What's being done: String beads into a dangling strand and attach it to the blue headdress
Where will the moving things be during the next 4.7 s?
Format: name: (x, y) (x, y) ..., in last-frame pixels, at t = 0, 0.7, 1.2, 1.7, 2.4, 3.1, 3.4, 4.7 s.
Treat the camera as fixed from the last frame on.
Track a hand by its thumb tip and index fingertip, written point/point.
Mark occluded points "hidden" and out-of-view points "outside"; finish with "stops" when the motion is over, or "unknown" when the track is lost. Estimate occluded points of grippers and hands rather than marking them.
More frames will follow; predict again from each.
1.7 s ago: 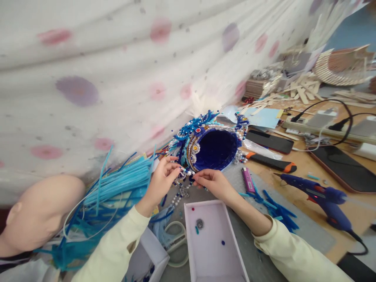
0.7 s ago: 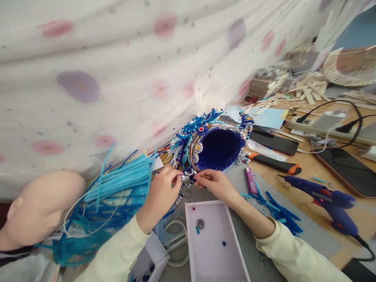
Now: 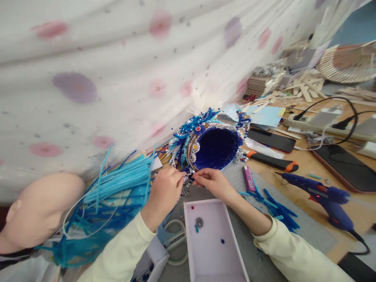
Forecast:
dangling bead strand: (185, 189) (185, 189) (186, 189) (185, 188) (185, 188) (187, 183) (195, 182) (197, 183)
left hand: (182, 177)/(186, 176) (182, 180)/(183, 179) (181, 181)/(181, 179) (187, 169)/(188, 171) (184, 174)/(183, 178) (187, 168)/(188, 173) (193, 179)/(195, 183) (195, 183)/(198, 190)

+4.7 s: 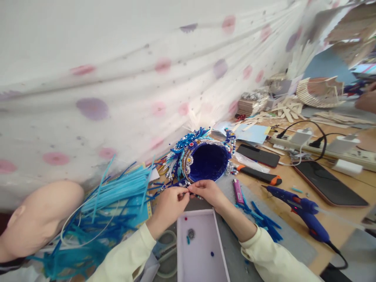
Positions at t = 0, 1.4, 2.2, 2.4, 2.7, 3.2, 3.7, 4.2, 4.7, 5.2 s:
dangling bead strand: (189, 193) (190, 193) (188, 192) (188, 193) (189, 193) (189, 192) (184, 200) (185, 201) (188, 201) (188, 201)
left hand: (187, 193)/(190, 200) (188, 191)/(191, 201) (188, 182)/(189, 191) (188, 186)/(190, 195) (187, 191)/(193, 194) (189, 190)/(194, 195) (188, 189)/(193, 195) (190, 192)/(195, 193) (192, 193)/(195, 195) (188, 192)/(189, 199)
right hand: (187, 186)/(187, 190) (186, 186)/(189, 190) (187, 190)/(191, 192) (187, 189)/(189, 191) (187, 189)/(189, 192) (186, 191)/(188, 193) (184, 193)/(185, 194) (186, 191)/(190, 193) (186, 192)/(190, 195) (189, 188)/(192, 191)

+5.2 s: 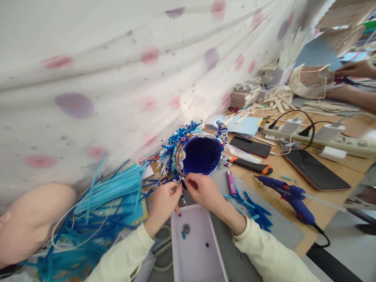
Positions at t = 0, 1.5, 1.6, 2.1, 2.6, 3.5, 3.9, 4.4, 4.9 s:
dangling bead strand: (183, 195) (186, 185) (185, 185) (188, 185) (192, 192) (190, 193) (187, 189) stops
left hand: (182, 187)/(184, 194) (182, 185)/(187, 192) (181, 186)/(187, 192) (181, 188)/(185, 193) (184, 184)/(183, 199) (185, 182)/(182, 198) (184, 187)/(182, 202) (182, 194)/(183, 204) (181, 182)/(184, 184)
right hand: (183, 182)/(186, 185) (182, 184)/(183, 183) (181, 183)/(183, 184) (181, 183)/(183, 186) (184, 185)/(185, 186) (188, 185)/(186, 188) (184, 184)/(186, 187) (185, 179)/(188, 184) (200, 183)/(196, 184)

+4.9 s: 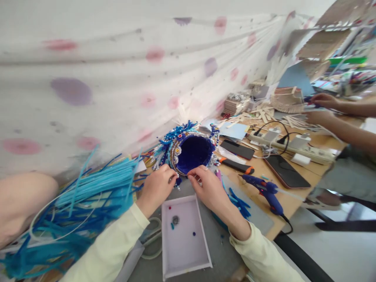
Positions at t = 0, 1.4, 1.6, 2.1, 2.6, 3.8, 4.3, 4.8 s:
dangling bead strand: (177, 184) (152, 200) (155, 197) stops
teal-handled pliers: hidden (219, 201) (220, 199) (245, 189) (256, 180) (198, 194) (218, 187) (201, 180)
left hand: (175, 176)/(177, 178) (172, 174)/(174, 173) (201, 187)/(202, 190) (218, 187)/(216, 187) (195, 182)/(203, 187) (202, 193)/(202, 210) (205, 211)/(201, 219) (157, 179)/(161, 181)
right hand: (193, 177)/(189, 178) (226, 214)/(226, 209) (226, 217)/(229, 214) (248, 202)/(250, 201) (266, 192)/(254, 183) (205, 204)/(203, 203) (222, 199)/(214, 185) (215, 192)/(204, 187)

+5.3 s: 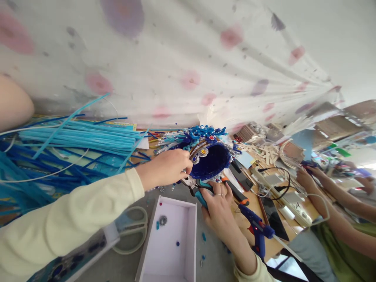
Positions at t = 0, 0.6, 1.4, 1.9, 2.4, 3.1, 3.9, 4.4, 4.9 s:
dangling bead strand: (161, 189) (161, 189) (165, 186) (168, 189) (169, 188) (169, 186) stops
teal-handled pliers: (201, 190) (195, 186) (192, 186) (191, 185) (192, 184) (188, 182) (191, 178) (196, 179) (219, 196)
left hand: (186, 172)/(187, 177) (180, 163)/(178, 168) (176, 179)/(180, 166) (184, 189)/(187, 170) (191, 190)/(193, 173) (177, 173)/(176, 169) (181, 168)/(178, 170) (182, 172)/(181, 172) (179, 174)/(179, 171)
right hand: (209, 205)/(198, 194) (204, 200)/(196, 191) (198, 196)/(198, 181) (192, 190)/(197, 187) (192, 187)/(196, 181) (192, 187)/(195, 182) (192, 185)/(195, 180) (195, 187)/(197, 188) (219, 207)/(214, 205)

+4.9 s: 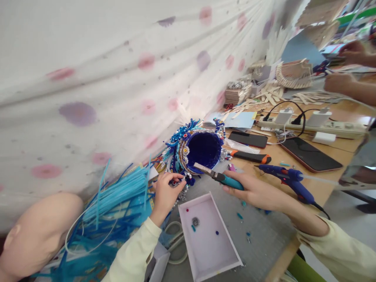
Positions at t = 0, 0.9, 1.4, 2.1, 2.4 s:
teal-handled pliers: (220, 177) (234, 198) (245, 213) (235, 190) (239, 193)
left hand: (183, 180)/(182, 178) (221, 195)/(217, 200) (218, 191)/(211, 198) (251, 201)/(239, 196) (250, 213)/(239, 200)
right hand: (223, 186)/(223, 187) (249, 206)/(231, 185) (270, 217)/(234, 194) (240, 192)/(226, 193) (244, 199)/(234, 202)

